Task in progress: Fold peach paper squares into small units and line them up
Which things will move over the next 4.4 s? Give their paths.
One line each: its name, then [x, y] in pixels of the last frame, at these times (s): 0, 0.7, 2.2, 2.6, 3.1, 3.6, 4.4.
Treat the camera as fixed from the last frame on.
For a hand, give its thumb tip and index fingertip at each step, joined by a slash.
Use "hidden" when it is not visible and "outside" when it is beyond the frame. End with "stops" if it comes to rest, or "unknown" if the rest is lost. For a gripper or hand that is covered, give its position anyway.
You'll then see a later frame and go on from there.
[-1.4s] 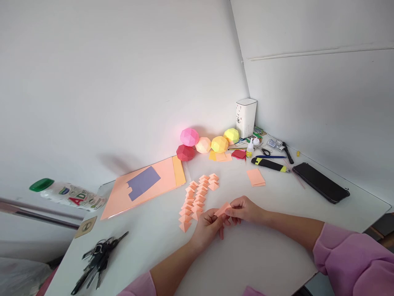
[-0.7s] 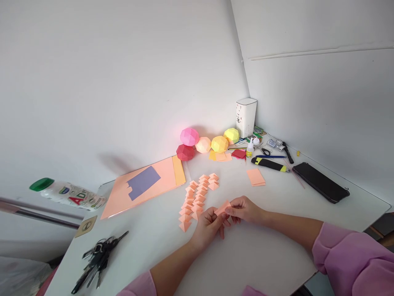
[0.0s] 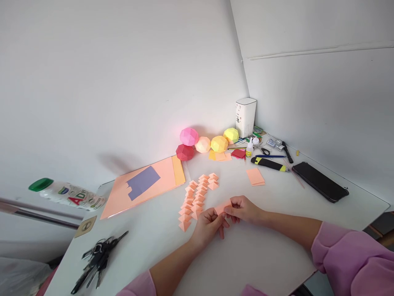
right hand: [224, 210]/[229, 215] [224, 209]/[229, 218] [226, 210]/[231, 220] [227, 218]/[229, 222] [232, 211]/[233, 212] [226, 214]/[229, 216] [229, 207]/[226, 207]

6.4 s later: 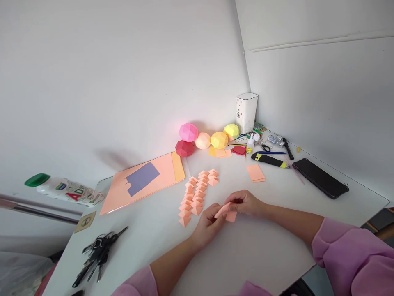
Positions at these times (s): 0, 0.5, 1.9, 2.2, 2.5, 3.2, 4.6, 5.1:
left hand: [225, 212]/[230, 218] [224, 211]/[230, 205] [225, 211]/[232, 210] [225, 210]/[233, 215] [226, 211]/[232, 212] [224, 208]/[223, 209] [225, 208]/[222, 214] [216, 207]/[215, 212]
right hand: [228, 208]/[226, 206] [227, 208]/[226, 209] [228, 208]/[230, 209] [229, 200]/[231, 208] [228, 206]/[229, 209] stops

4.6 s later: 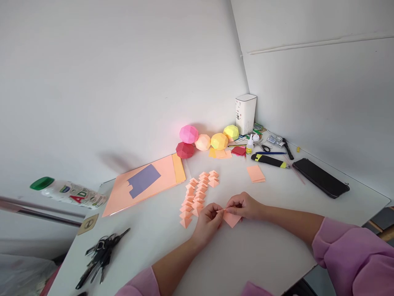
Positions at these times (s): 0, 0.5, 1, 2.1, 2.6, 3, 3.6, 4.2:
left hand: [225, 209]/[222, 215] [217, 209]/[215, 214] [226, 210]/[223, 217] [222, 208]/[219, 213] [215, 203]/[215, 210] [222, 206]/[217, 204] [224, 208]/[219, 202] [223, 211]/[217, 206]
right hand: [227, 211]/[228, 214] [228, 209]/[229, 211] [228, 211]/[229, 212] [228, 210]/[231, 211] [229, 207]/[233, 208] [228, 199]/[230, 203] [227, 215]/[225, 212] [227, 209]/[234, 211]

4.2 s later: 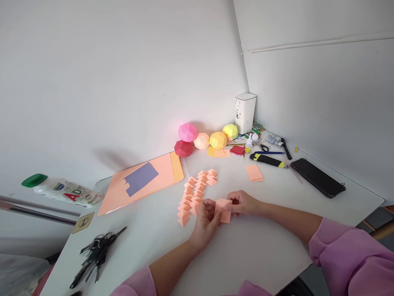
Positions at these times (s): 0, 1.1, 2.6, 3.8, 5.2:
left hand: [221, 210]/[215, 205] [222, 209]/[224, 206] [223, 209]/[227, 213] [223, 210]/[227, 213] [222, 207]/[221, 212]
right hand: [225, 208]/[232, 209] [226, 209]/[231, 210] [227, 205]/[228, 204] [227, 207]/[224, 206] [226, 208]/[223, 211]

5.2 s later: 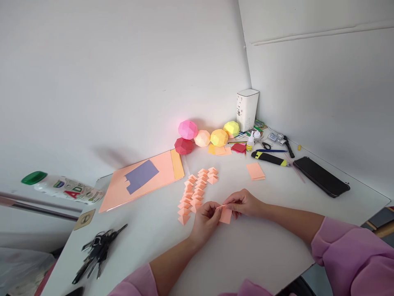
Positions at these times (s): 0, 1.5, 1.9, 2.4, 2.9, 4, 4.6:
left hand: [223, 206]/[222, 211] [223, 208]/[223, 213] [220, 210]/[218, 215] [218, 204]/[219, 211] [215, 201]/[218, 206] [222, 210]/[223, 200] [223, 209]/[223, 201]
right hand: [227, 207]/[224, 210] [226, 209]/[227, 209] [231, 207]/[232, 207] [227, 202]/[230, 206] [227, 202]/[226, 203] [227, 201]/[223, 197] [227, 203]/[224, 201]

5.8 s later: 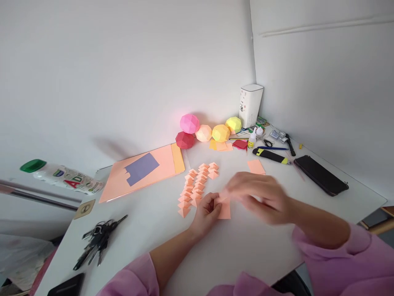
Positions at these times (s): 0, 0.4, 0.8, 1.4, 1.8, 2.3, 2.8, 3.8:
small peach paper square: [224, 209] [224, 207] [225, 206] [222, 201] [225, 205] [224, 199] [221, 200] [223, 196]
left hand: [222, 203]/[221, 197] [222, 202]/[222, 194] [224, 204]/[223, 193] [221, 202]/[217, 190] [220, 201]/[217, 206] [222, 201]/[219, 203] [217, 196]/[220, 209] [224, 202]/[226, 206]
right hand: [240, 192]/[229, 189] [227, 199]/[224, 198] [227, 198]/[224, 194] [227, 200]/[233, 203] [227, 202]/[232, 203] [227, 198]/[230, 199] [230, 205]/[225, 210] [225, 201]/[226, 204]

